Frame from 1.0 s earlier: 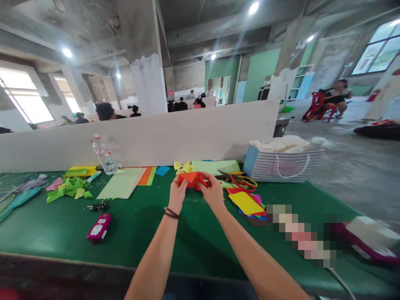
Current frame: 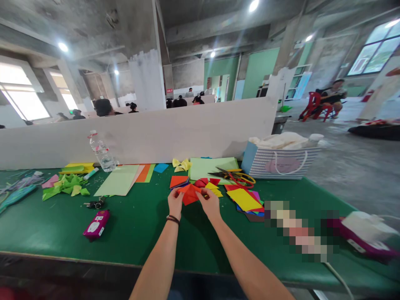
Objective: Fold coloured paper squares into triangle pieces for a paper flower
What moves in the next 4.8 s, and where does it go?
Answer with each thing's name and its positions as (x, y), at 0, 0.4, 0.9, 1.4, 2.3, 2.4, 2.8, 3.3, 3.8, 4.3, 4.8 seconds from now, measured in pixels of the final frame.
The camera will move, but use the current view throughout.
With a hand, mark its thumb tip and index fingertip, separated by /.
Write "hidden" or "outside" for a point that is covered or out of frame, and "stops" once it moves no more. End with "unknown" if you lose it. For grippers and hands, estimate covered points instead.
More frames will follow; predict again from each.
red-orange folded paper: (190, 194) (194, 194) (193, 195) (194, 196) (191, 194) (191, 194) (193, 195) (196, 196) (198, 197) (194, 198) (196, 204)
right hand: (196, 191)/(198, 192) (199, 193)/(200, 189) (201, 197)/(197, 188) (201, 196)/(199, 189) (197, 197)/(191, 191) (197, 198)/(190, 192) (198, 198)/(194, 190) (199, 198)/(197, 192) (202, 196)/(198, 193) (195, 195)/(193, 192) (196, 201)/(195, 198)

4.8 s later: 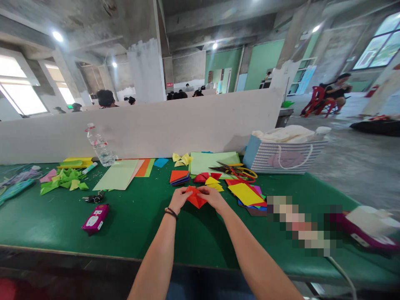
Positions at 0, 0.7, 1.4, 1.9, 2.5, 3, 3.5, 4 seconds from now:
red-orange folded paper: (196, 197) (187, 189) (195, 194) stops
left hand: (194, 190)/(194, 187) (183, 183)/(181, 181) (193, 187)/(192, 185) stops
right hand: (196, 194)/(195, 191) (197, 187)/(194, 185) (201, 192)/(199, 184) (196, 188)/(194, 184) (198, 191)/(195, 185) (196, 193)/(196, 193) (198, 191)/(198, 192) (195, 189)/(194, 188)

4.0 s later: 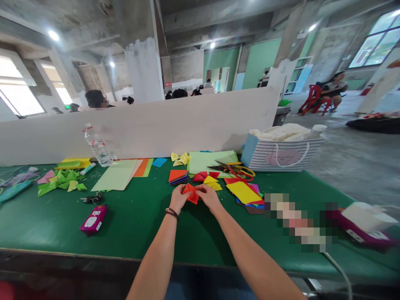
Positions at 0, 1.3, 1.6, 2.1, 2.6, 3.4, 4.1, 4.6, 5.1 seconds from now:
red-orange folded paper: (191, 194) (189, 194) (189, 194) (187, 192) (189, 189) (193, 183) (191, 182) stops

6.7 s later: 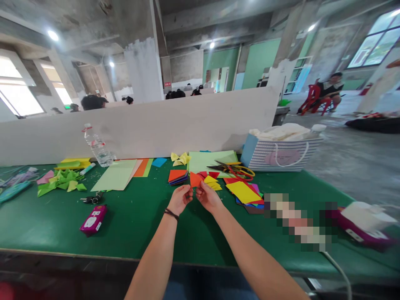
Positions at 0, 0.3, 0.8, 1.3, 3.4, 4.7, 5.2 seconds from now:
red-orange folded paper: (195, 180) (195, 181) (194, 183) (194, 183) (193, 181) (190, 193) (192, 194)
right hand: (201, 182)/(201, 186) (196, 186)/(196, 184) (194, 188)/(195, 184) (192, 192)/(194, 184) (198, 183)/(197, 181) (193, 192)/(190, 188) (194, 191)/(192, 191)

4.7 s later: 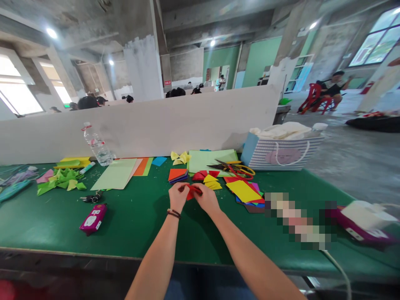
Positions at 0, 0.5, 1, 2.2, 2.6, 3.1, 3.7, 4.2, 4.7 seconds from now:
left hand: (186, 182)/(186, 180) (190, 188)/(193, 185) (190, 187)/(193, 185) (190, 183)/(189, 181) (189, 183)/(187, 180) (189, 187)/(191, 188) (192, 186)/(190, 184) (190, 188)/(192, 189) (190, 185)/(188, 182)

